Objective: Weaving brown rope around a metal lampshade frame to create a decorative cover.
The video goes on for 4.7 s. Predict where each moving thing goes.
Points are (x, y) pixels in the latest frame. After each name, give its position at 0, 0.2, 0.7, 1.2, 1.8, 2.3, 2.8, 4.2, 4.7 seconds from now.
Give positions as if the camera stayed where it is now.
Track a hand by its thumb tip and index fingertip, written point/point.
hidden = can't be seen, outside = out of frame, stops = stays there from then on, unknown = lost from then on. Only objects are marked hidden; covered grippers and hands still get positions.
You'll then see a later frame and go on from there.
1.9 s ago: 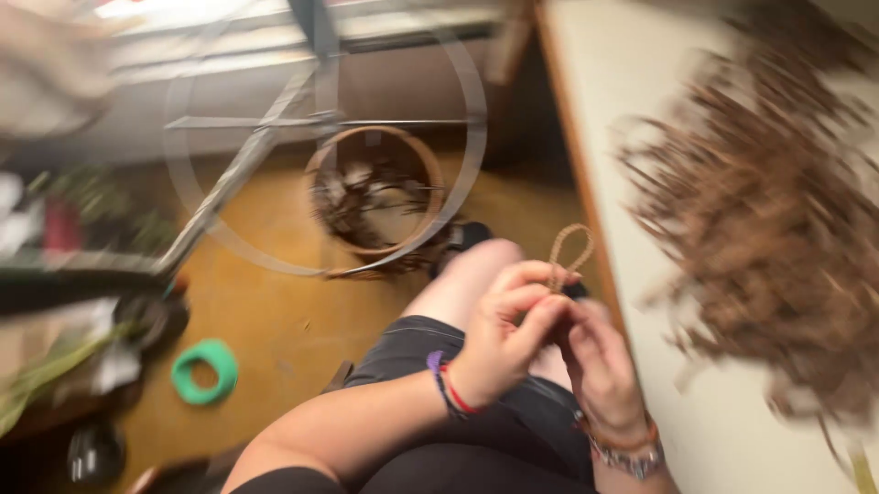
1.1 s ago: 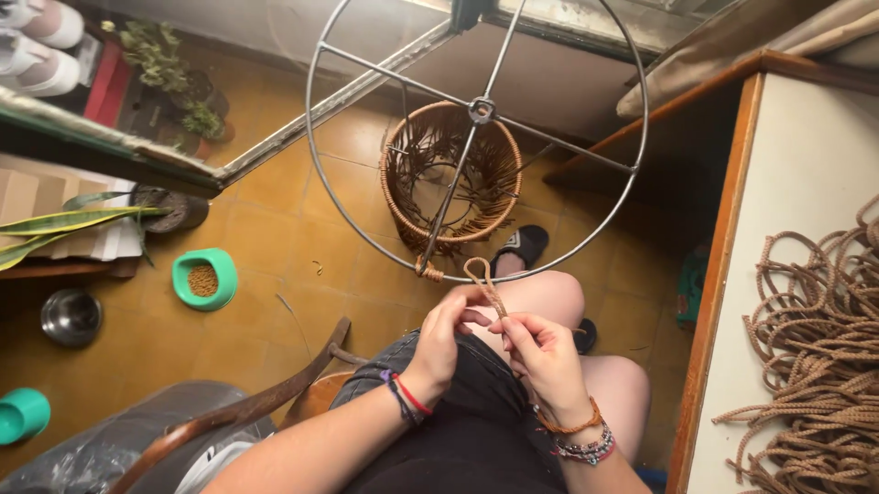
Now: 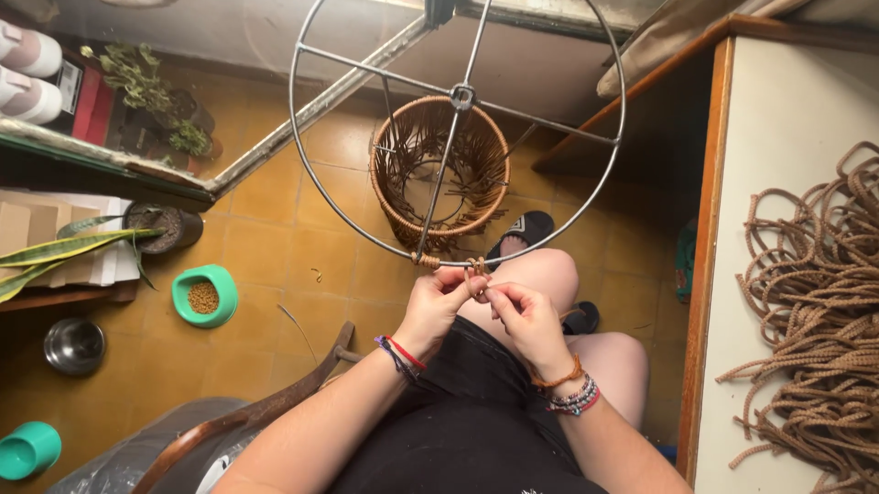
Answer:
brown rope strand: (478, 280) (474, 283) (478, 286) (487, 294) (477, 293) (474, 286) (475, 272) (434, 271) (434, 263)
left hand: (487, 276)/(487, 279) (472, 275)/(474, 274) (475, 290)/(476, 290) (481, 305)/(481, 303) (476, 307)/(477, 303) (478, 306)/(480, 301) (487, 285)/(489, 276) (430, 285)/(446, 293) (428, 275)/(434, 269)
right hand: (490, 288)/(481, 298) (498, 289)/(486, 299) (486, 286)/(487, 279) (524, 301)/(519, 303) (502, 290)/(499, 274) (480, 293)/(475, 279) (480, 292)/(473, 288) (461, 268)/(441, 264) (461, 267)/(443, 259)

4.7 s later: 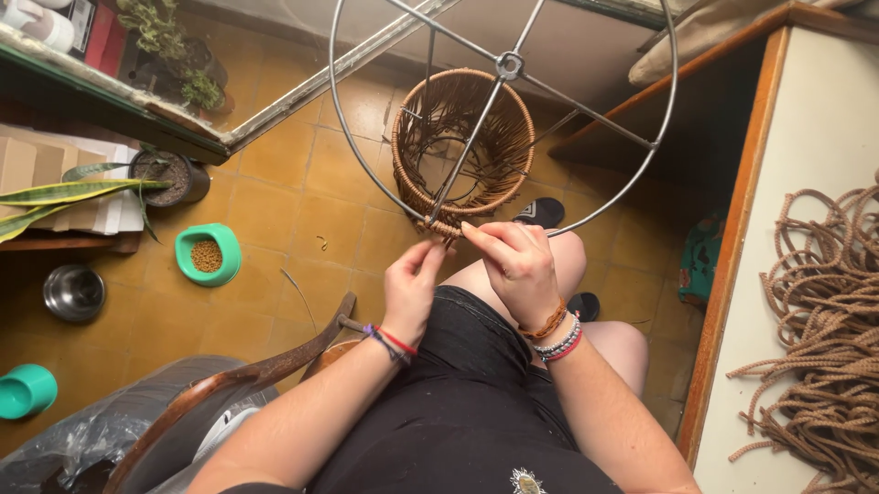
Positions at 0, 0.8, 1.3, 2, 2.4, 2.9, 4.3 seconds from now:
left hand: (444, 247)/(450, 242) outside/(791, 489) outside outside outside outside outside
right hand: (481, 241)/(464, 231) outside outside outside outside outside outside

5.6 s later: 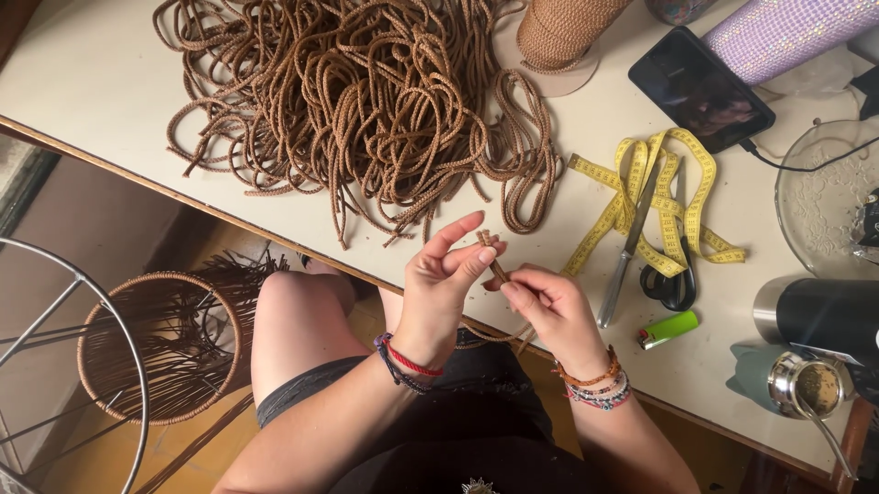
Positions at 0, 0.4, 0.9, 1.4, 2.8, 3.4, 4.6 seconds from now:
brown rope strand: (500, 277) (500, 307) (496, 279) (515, 298) (404, 259) (111, 450) (210, 396)
left hand: (495, 254)/(480, 217) (516, 280)/(503, 283) (410, 258)/(395, 280) (496, 307)/(495, 315) (403, 302)/(422, 301) (39, 486)/(77, 458) (206, 404)/(225, 391)
right hand: (504, 278)/(495, 294) (509, 311)/(502, 328) (589, 290)/(572, 307) (546, 294)/(527, 309) (459, 285)/(425, 255) (203, 423)/(202, 426) (221, 397)/(230, 409)

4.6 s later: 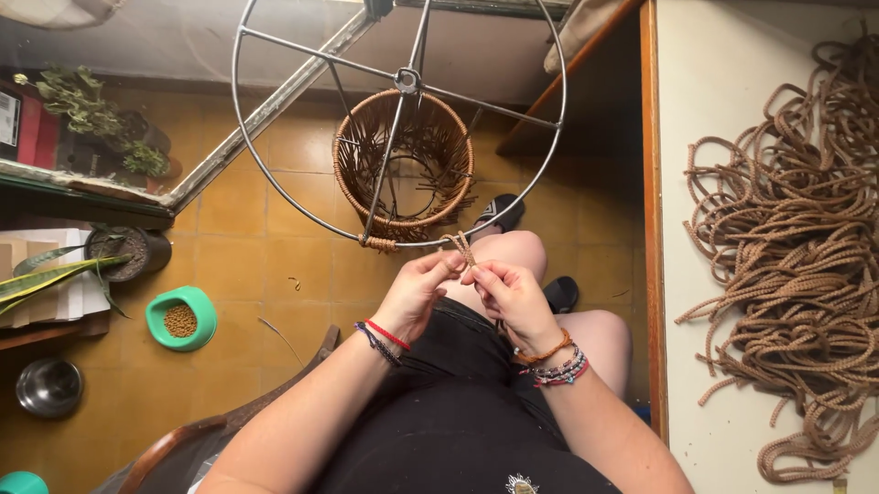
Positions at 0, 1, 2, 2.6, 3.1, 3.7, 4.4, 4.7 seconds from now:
brown rope strand: (466, 255) (453, 273) (458, 275) (423, 265) (401, 261) (400, 253) (397, 248) (404, 243)
left hand: (460, 256)/(463, 260) (458, 286)/(459, 284) (461, 286)/(458, 287) (424, 282)/(420, 280) (419, 294)/(415, 290) (405, 269)/(425, 278) (406, 258)/(419, 279) (437, 299)/(428, 290)
right hand: (477, 268)/(465, 278) (464, 272)/(460, 261) (500, 268)/(497, 255) (463, 251)/(457, 235) (416, 254)/(404, 239) (418, 249)/(409, 241) (418, 248)/(406, 242) (462, 265)/(456, 255)

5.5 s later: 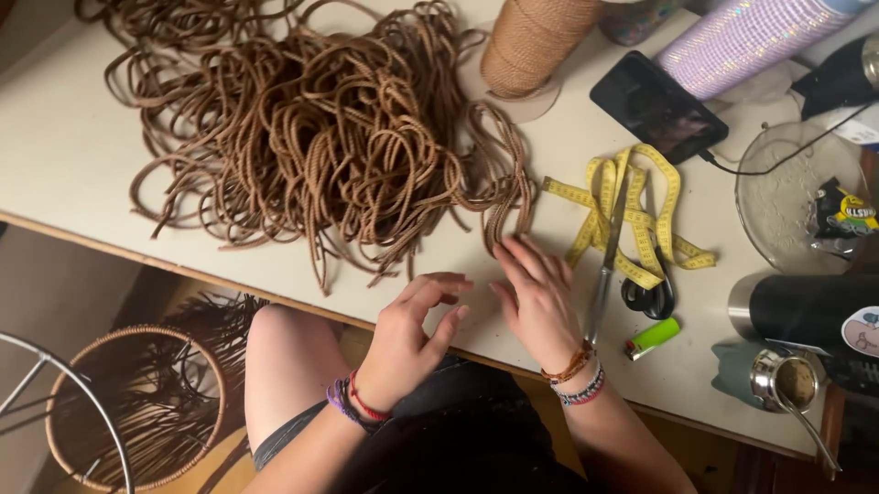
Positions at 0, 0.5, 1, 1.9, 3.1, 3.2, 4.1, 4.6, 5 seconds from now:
brown rope strand: hidden hidden (503, 291) (509, 362) (511, 352) (507, 353) (498, 317) (492, 314) (476, 292)
left hand: (467, 307)/(470, 287) (491, 294)/(498, 289) (452, 229)/(477, 244) (495, 296)/(495, 333) (500, 343)/(511, 336) (494, 320)/(506, 289) (503, 297)/(508, 282) (489, 285)/(504, 284) (368, 241)/(391, 229)
right hand: (492, 282)/(494, 249) (522, 261)/(517, 253) (530, 318)/(524, 306) (537, 320)/(514, 340) (532, 288)/(520, 319) (514, 312)/(498, 332) (509, 307)/(485, 320) (491, 314)/(484, 343) (544, 325)/(529, 331)

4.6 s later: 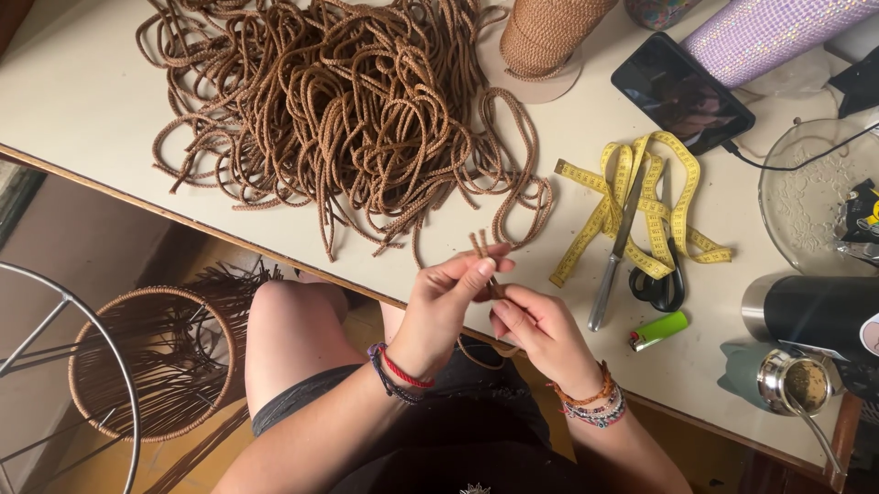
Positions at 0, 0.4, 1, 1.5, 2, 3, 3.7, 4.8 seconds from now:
brown rope strand: (494, 291) (481, 269) (520, 324) (502, 307) (466, 312) (152, 455) (198, 425) (216, 427)
left hand: (494, 262)/(509, 263) (377, 210)/(400, 200) (525, 336)/(510, 338) (484, 312)/(466, 281) (445, 326)/(440, 316) (98, 480)/(140, 452) (197, 441)/(216, 420) (232, 417)/(240, 415)
right hand: (493, 292)/(485, 320) (547, 309)/(532, 314) (526, 328)/(513, 333) (532, 310)/(516, 319) (497, 301)/(493, 316) (224, 440)/(243, 449) (214, 429)/(228, 443) (220, 442)/(197, 425)

